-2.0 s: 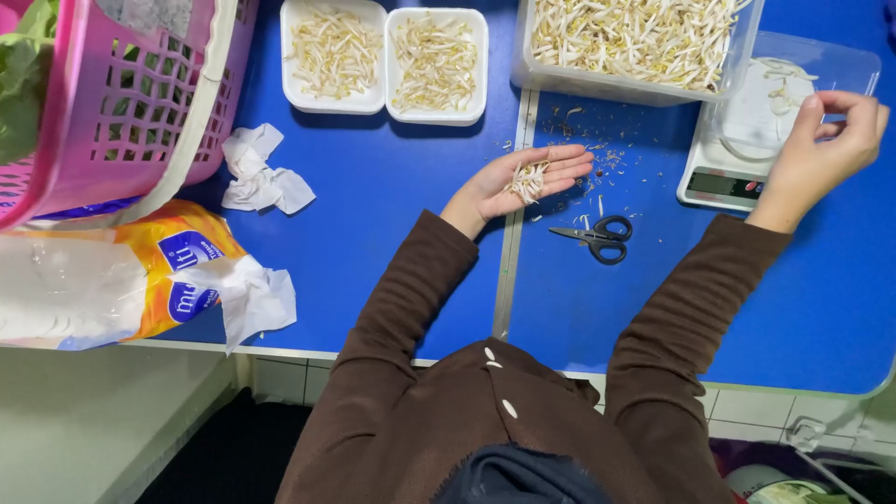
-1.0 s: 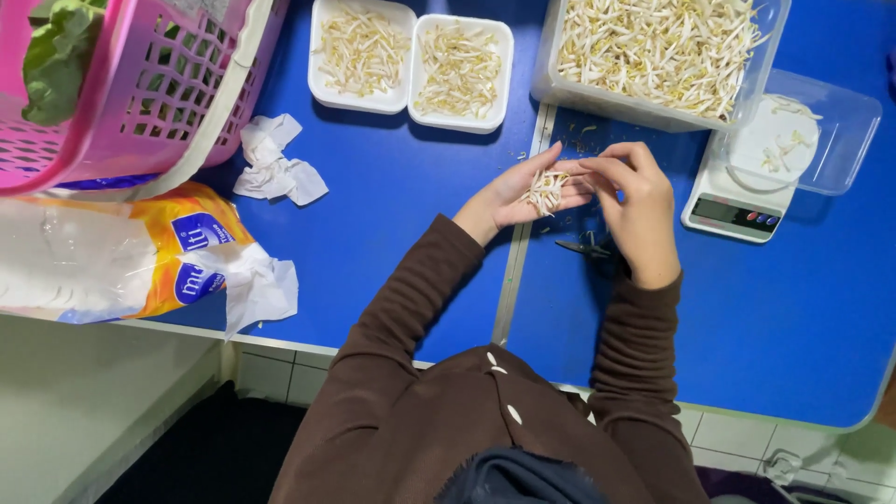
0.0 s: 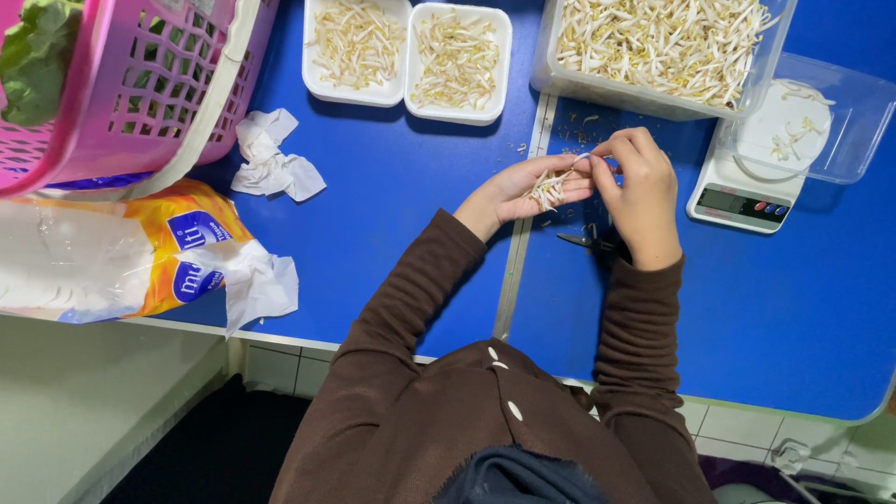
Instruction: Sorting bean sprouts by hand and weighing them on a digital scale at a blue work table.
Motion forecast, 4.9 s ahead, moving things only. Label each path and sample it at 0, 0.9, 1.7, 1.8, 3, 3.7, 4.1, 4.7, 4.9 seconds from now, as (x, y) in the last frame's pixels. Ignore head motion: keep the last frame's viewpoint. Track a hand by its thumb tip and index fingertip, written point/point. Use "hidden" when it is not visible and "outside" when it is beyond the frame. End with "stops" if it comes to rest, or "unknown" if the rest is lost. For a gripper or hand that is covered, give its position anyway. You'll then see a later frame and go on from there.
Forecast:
left hand: (574, 160)/(591, 166) (580, 166)/(595, 179) (574, 154)/(610, 170) (572, 153)/(610, 169) (560, 157)/(586, 134) (563, 149)/(593, 133) (564, 148)/(592, 131) (555, 134)/(594, 135) (559, 135)/(594, 137)
right hand: (594, 157)/(596, 156) (619, 175)/(619, 163) (785, 129)/(861, 112) (760, 134)/(821, 103) (566, 173)/(578, 171) (596, 156)/(601, 162) (556, 191)/(571, 165) (618, 154)/(615, 153) (817, 146)/(817, 137)

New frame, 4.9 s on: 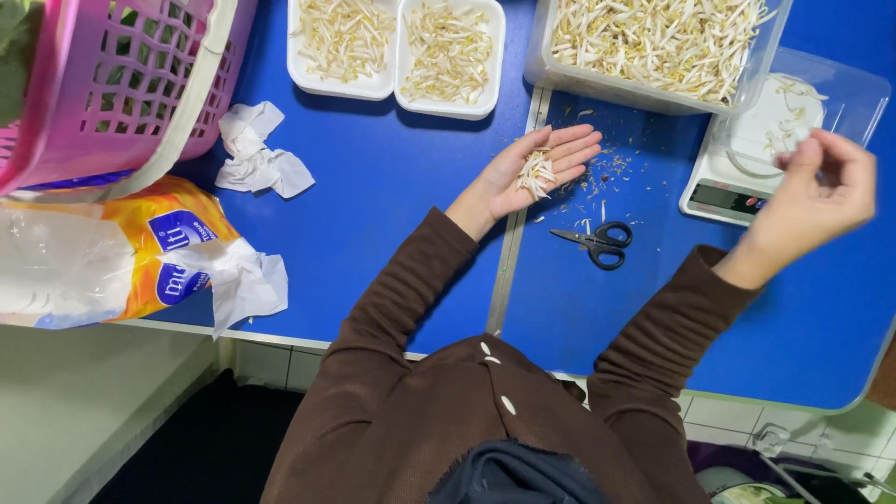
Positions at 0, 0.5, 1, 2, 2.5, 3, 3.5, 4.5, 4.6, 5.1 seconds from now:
small handful of bean sprouts: (536, 172) (543, 178) (543, 179) (542, 175) (546, 169) (558, 172) (545, 158) (554, 158) stops
left hand: (554, 128)/(589, 130) (558, 130)/(600, 143) (558, 135)/(588, 144) (564, 149)/(595, 134) (542, 112)/(602, 122) (558, 131)/(611, 117) (549, 122)/(579, 101) (557, 192)/(585, 106) (558, 193)/(587, 107) (557, 182)/(586, 108)
right hand: (814, 143)/(814, 133) (594, 159)/(593, 148) (562, 159)/(560, 159) (621, 186)/(619, 186) (647, 142)/(649, 112) (614, 178)/(623, 145) (576, 184)/(579, 179) (569, 180)/(566, 182) (569, 183)/(568, 185) (591, 177)/(596, 191)

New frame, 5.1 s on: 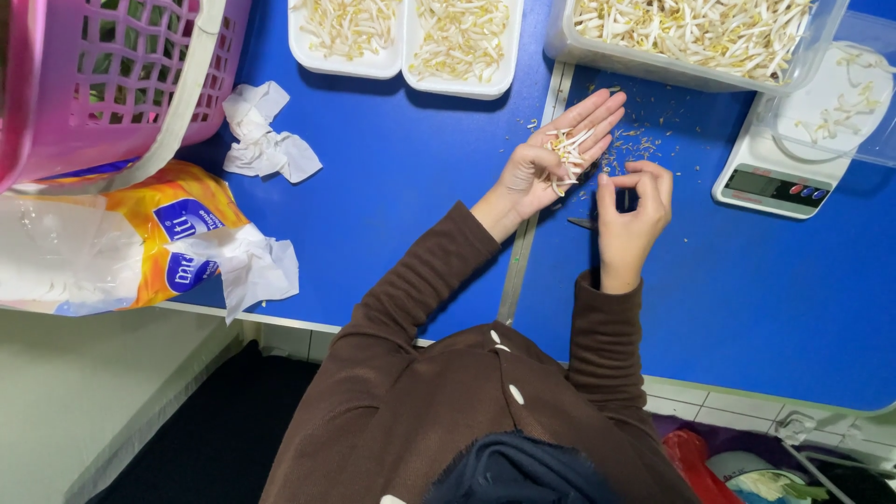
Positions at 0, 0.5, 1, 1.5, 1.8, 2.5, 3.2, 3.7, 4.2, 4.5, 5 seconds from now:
small handful of bean sprouts: (566, 154) (562, 155) (559, 154) (563, 164) (563, 166) (552, 154) (551, 152) (549, 152) (550, 154) (547, 153) (559, 168)
left hand: (569, 179)/(606, 94) (558, 105)/(607, 97) (553, 108)/(605, 98) (571, 117)/(614, 105) (576, 118)/(616, 111) (566, 111)/(603, 103) (563, 110)/(604, 105) (561, 109)/(603, 106) (561, 109)/(602, 109) (562, 111)/(601, 109) (583, 130)/(622, 136)
right hand: (607, 173)/(613, 188) (549, 192)/(546, 185) (558, 180)/(559, 185) (633, 107)/(634, 116) (612, 114)/(612, 126) (618, 121)/(628, 130) (600, 203)/(618, 208) (640, 196)/(644, 199) (625, 201)/(625, 208) (848, 155)/(833, 157) (648, 118)/(630, 98)

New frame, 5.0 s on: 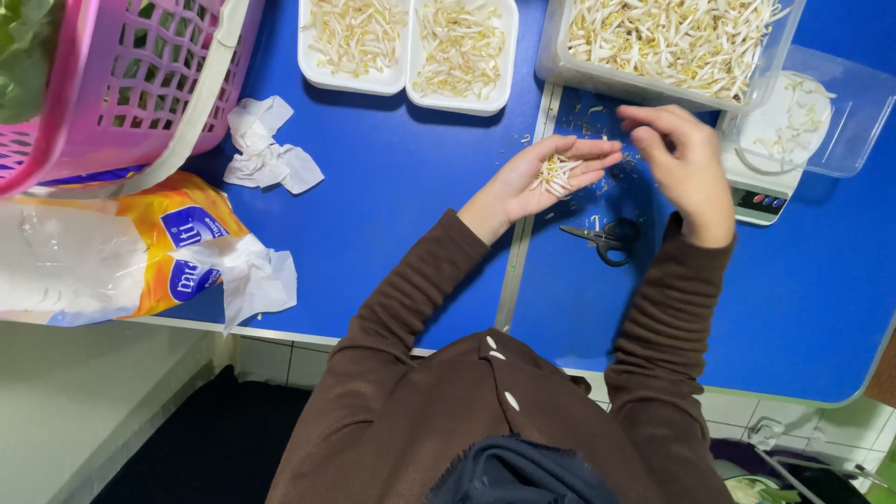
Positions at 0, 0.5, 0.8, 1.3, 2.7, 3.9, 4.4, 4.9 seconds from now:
small handful of bean sprouts: (556, 175) (552, 174) (553, 174) (561, 177) (557, 177) (540, 157) (530, 151) (529, 150)
left hand: (577, 140)/(612, 146) (564, 130)/(603, 138) (556, 124)/(608, 135) (558, 131)/(617, 132) (570, 142)/(592, 152) (539, 121)/(585, 104) (524, 113)/(563, 90) (523, 115)/(559, 89)
right hand: (638, 127)/(620, 111) (612, 125)/(612, 142) (640, 135)/(637, 121) (635, 163)/(653, 141) (576, 139)/(580, 141) (604, 163)/(619, 134) (528, 187)/(529, 182) (533, 178)/(533, 178)

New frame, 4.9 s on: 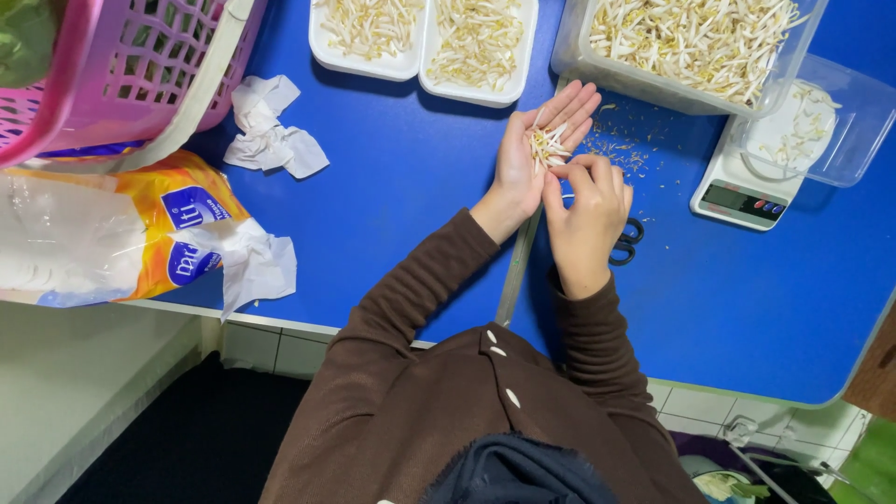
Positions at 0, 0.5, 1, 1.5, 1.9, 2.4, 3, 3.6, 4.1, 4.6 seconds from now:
small handful of bean sprouts: (547, 146) (549, 148) (550, 152) (546, 146) (545, 147) (555, 155) (670, 152) (806, 148) (790, 141) (790, 141)
left hand: (545, 110)/(581, 84) (547, 107)/(586, 84) (551, 120)/(587, 97) (545, 115)/(579, 90) (545, 115)/(580, 89) (550, 122)/(595, 98) (611, 165)/(647, 133) (614, 155)/(639, 138) (622, 163)/(644, 149) (621, 164)/(642, 151)
right hand: (552, 175)/(552, 175) (562, 191)/(555, 193) (564, 181)/(563, 189) (581, 190)/(578, 182) (545, 201)/(542, 175) (613, 151)/(638, 127) (636, 134)/(622, 141) (836, 104)/(800, 139) (812, 91)/(809, 120) outside

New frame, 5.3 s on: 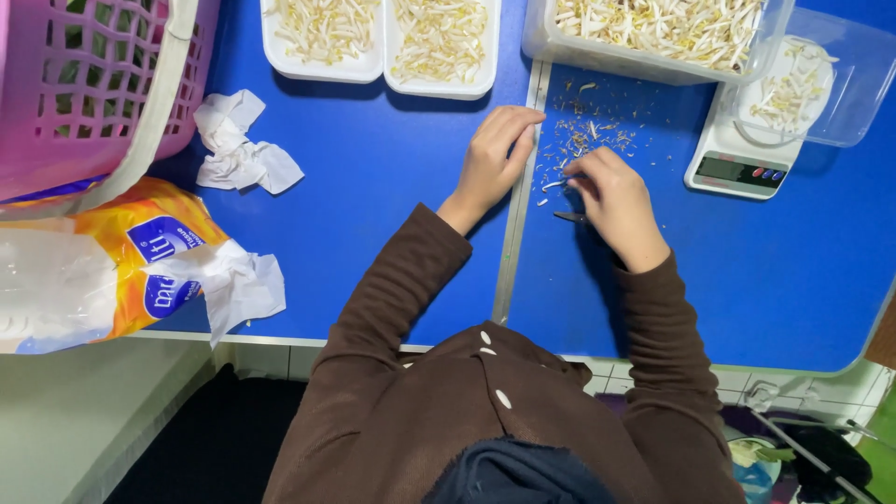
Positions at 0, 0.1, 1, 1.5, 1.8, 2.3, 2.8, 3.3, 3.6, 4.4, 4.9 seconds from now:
single curved bean sprout: (553, 185) (553, 185) (565, 163) (838, 87) hidden hidden hidden hidden hidden hidden hidden
short bean sprout piece: (542, 202) (542, 202) (542, 202) (542, 202) (542, 202) (539, 207) (839, 75) hidden hidden hidden hidden
left hand: (530, 126)/(545, 120) (528, 123)/(543, 117) (565, 154)/(569, 144) (532, 127)/(547, 125) (525, 122)/(542, 125) (524, 119)/(541, 122) (520, 124)/(537, 127) (524, 121)/(541, 124) (524, 120)/(541, 123) (631, 8)/(668, 9) outside
right hand: (570, 179)/(566, 173) (560, 185)/(563, 180) (561, 167)/(566, 153) (853, 92)/(844, 87) (818, 80)/(815, 76) (544, 199)/(544, 201) (841, 84)/(849, 85) (645, 45)/outside (639, 43)/outside (674, 11)/outside outside

